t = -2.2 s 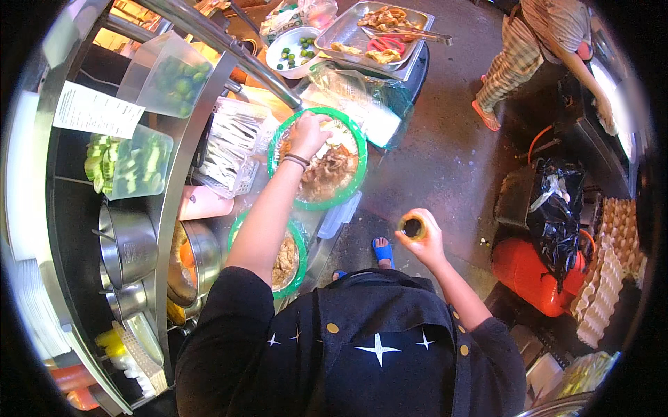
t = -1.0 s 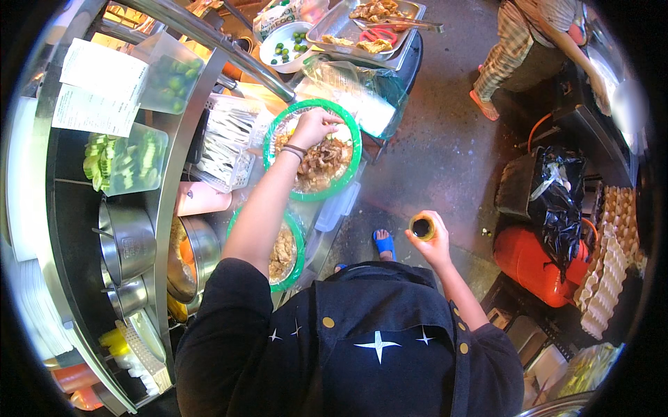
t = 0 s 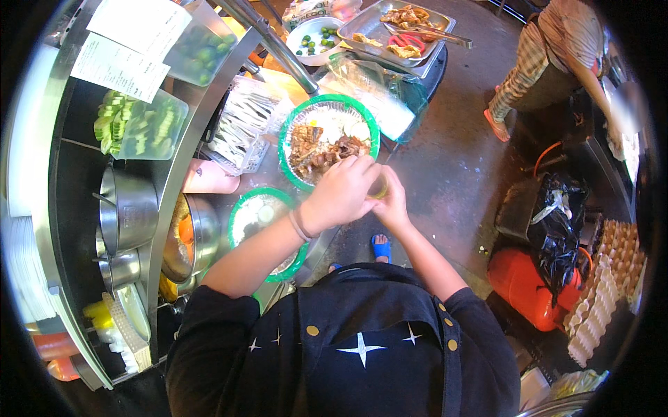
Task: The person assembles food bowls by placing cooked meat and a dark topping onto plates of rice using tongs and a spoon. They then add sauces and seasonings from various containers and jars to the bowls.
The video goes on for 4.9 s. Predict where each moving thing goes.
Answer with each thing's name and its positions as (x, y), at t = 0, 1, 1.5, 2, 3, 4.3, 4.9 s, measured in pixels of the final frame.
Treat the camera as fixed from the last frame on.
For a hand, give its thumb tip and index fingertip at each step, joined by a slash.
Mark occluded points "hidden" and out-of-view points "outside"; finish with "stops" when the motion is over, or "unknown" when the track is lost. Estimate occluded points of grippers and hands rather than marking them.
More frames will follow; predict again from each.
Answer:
stack of yellow plastic sauce cups: (380, 190) (455, 236) (458, 215) (340, 220) (216, 317) (196, 325) (195, 324)
small yellow cup of dark sauce: (376, 186) (327, 107) (328, 109) (322, 112) stops
small yellow cup of pale sauce: hidden hidden hidden hidden (213, 320) (193, 327) (193, 327)
left hand: (374, 203)/(379, 169) (331, 118)/(328, 96) (334, 118)/(326, 94) (331, 218)/(326, 215) (196, 337)/(195, 337) (197, 362)/(198, 361) (192, 369)/(188, 369)
right hand: (360, 194)/(373, 167) (439, 237)/(454, 225) (441, 220)/(458, 199) (325, 246)/(326, 201) (224, 328)/(209, 315) (201, 334)/(191, 323) (200, 333)/(190, 324)

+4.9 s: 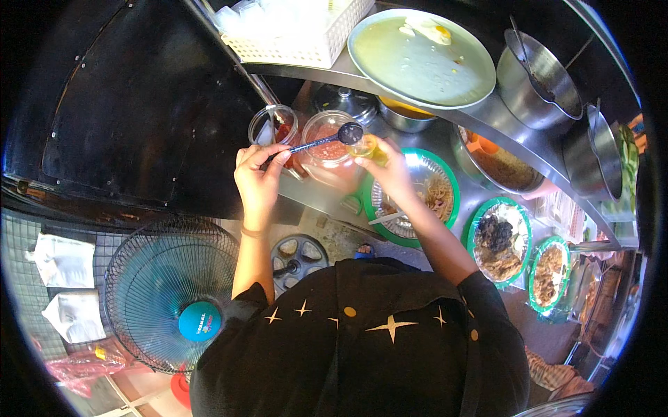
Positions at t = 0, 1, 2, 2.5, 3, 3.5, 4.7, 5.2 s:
stack of yellow plastic sauce cups: (373, 152) (426, 195) (515, 312) (503, 335) (506, 330) (516, 321) (542, 280) (559, 286)
small yellow cup of pale sauce: (363, 146) (455, 198) (552, 254) (542, 250) (540, 248) (539, 248) (592, 284) (592, 284)
left hand: (285, 156)/(283, 148) (396, 193)/(399, 154) (518, 244)/(532, 231) (510, 237)/(524, 227) (508, 238)/(521, 225) (508, 239)/(522, 224) (539, 270)/(531, 269) unknown
right hand: (358, 161)/(365, 140) (409, 201)/(427, 175) (507, 305)/(524, 299) (498, 328)/(510, 323) (501, 322)/(513, 318) (509, 315)/(524, 308) (525, 294)/(546, 264) (543, 302)/(557, 272)

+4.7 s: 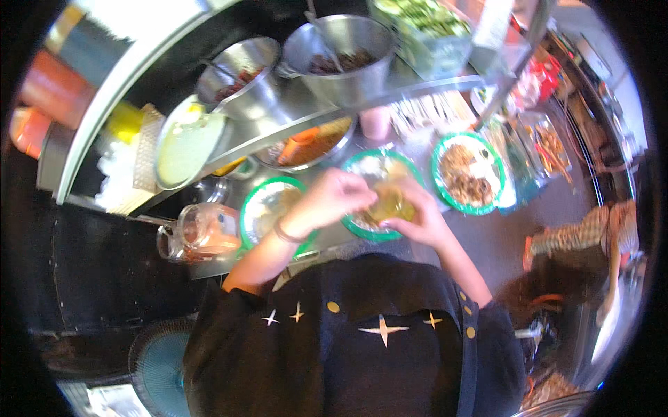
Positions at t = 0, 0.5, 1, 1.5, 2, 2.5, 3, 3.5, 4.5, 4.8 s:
stack of yellow plastic sauce cups: (394, 204) (396, 200) (430, 213) (456, 232) (469, 240) (470, 252) (470, 255) (471, 248) (475, 227) (465, 234)
small yellow cup of dark sauce: hidden (388, 199) (425, 205) (455, 227) (463, 234) (460, 243) (461, 245) (477, 228) (477, 214) (467, 222)
large squeeze bottle of dark sauce: (89, 47) (89, 47) (61, 50) (164, 169) (276, 210) (267, 213) (277, 214) (329, 196) (84, 43) hidden
right hand: (382, 231)/(384, 188) (386, 229)/(384, 190) (411, 235)/(414, 183) (432, 267)/(453, 192) (448, 260)/(466, 202) (444, 268)/(462, 210) (442, 271)/(460, 213) (457, 268)/(464, 195) (468, 232)/(478, 194) (455, 239)/(468, 207)

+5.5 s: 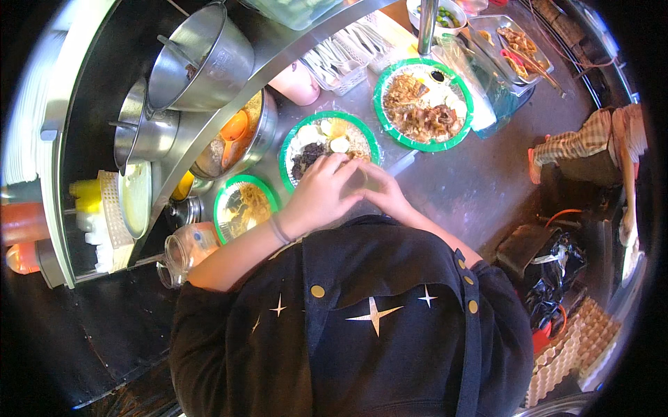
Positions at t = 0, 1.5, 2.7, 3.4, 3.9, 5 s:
stack of yellow plastic sauce cups: (360, 182) (373, 180) (379, 186) (334, 213) (255, 254) (169, 254)
small yellow cup of dark sauce: (353, 177) (360, 140) (353, 144) (353, 144) (353, 144) hidden
small yellow cup of chili oil: hidden hidden hidden hidden (242, 250) (166, 258)
left hand: (359, 198)/(359, 161) (348, 147)/(361, 131) (363, 179)/(358, 175) (326, 214)/(324, 218) (243, 253)/(244, 256) (170, 258)/(170, 262)
right hand: (355, 193)/(353, 164) (361, 191)/(362, 159) (362, 204)/(373, 160) (333, 243)/(316, 194) (262, 265)/(234, 234) (173, 267)/(163, 254)

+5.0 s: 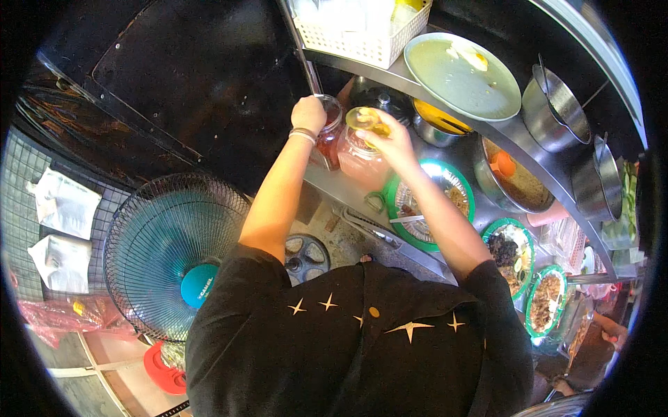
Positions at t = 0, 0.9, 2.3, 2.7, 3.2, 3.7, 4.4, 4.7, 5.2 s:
long metal spoon: hidden (321, 115) (296, 104) (296, 97) (344, 108) (305, 99) (317, 105) (305, 96) (331, 93)
left hand: (324, 109)/(315, 109) (323, 121)/(319, 115) (288, 85)/(287, 93) (279, 70)/(276, 81) (342, 101)/(335, 103) (290, 85)/(289, 94) (310, 89)/(306, 100) (293, 71)/(289, 86) (325, 74)/(317, 84)
right hand: (358, 133)/(363, 112) (350, 122)/(361, 104) stops

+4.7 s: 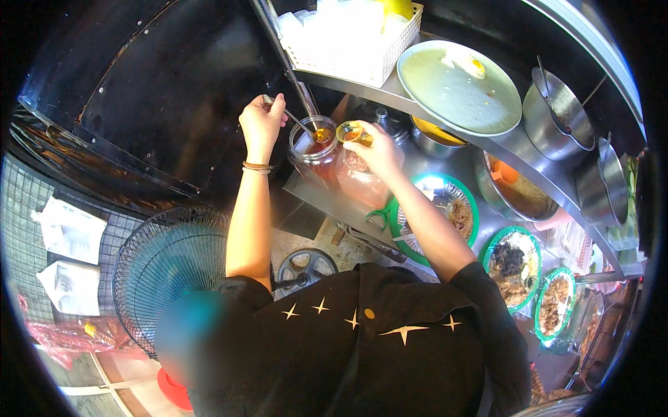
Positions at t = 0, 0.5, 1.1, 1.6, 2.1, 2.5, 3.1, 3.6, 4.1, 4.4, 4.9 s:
stack of yellow plastic sauce cups: (358, 136) (358, 135) (365, 132) (481, 228) (514, 297) (514, 300) hidden hidden hidden hidden hidden
small yellow cup of chili oil: (350, 132) (347, 131) (355, 129) (472, 219) (517, 293) (517, 296) (534, 294) (526, 300) (522, 298) (519, 297) (518, 294)
long metal spoon: (297, 120) (322, 117) (293, 133) hidden hidden hidden hidden hidden hidden hidden hidden
left hand: (283, 94)/(279, 110) (314, 98)/(307, 110) (280, 116)/(278, 122) (423, 186)/(427, 163) (513, 305)/(532, 286) (515, 307)/(530, 291) (526, 301)/(540, 291) (517, 304)/(533, 300) (515, 300)/(529, 297) (512, 298)/(525, 295) (510, 296)/(525, 291)
right hand: (345, 146)/(357, 125) (344, 147)/(355, 125) (350, 145)/(363, 119) (461, 235)/(481, 203) (502, 302)/(523, 289) (503, 308)/(523, 299) (496, 308)/(513, 297) (487, 313)/(509, 300) (481, 319)/(506, 301) (481, 320)/(503, 302) (488, 321)/(509, 306)

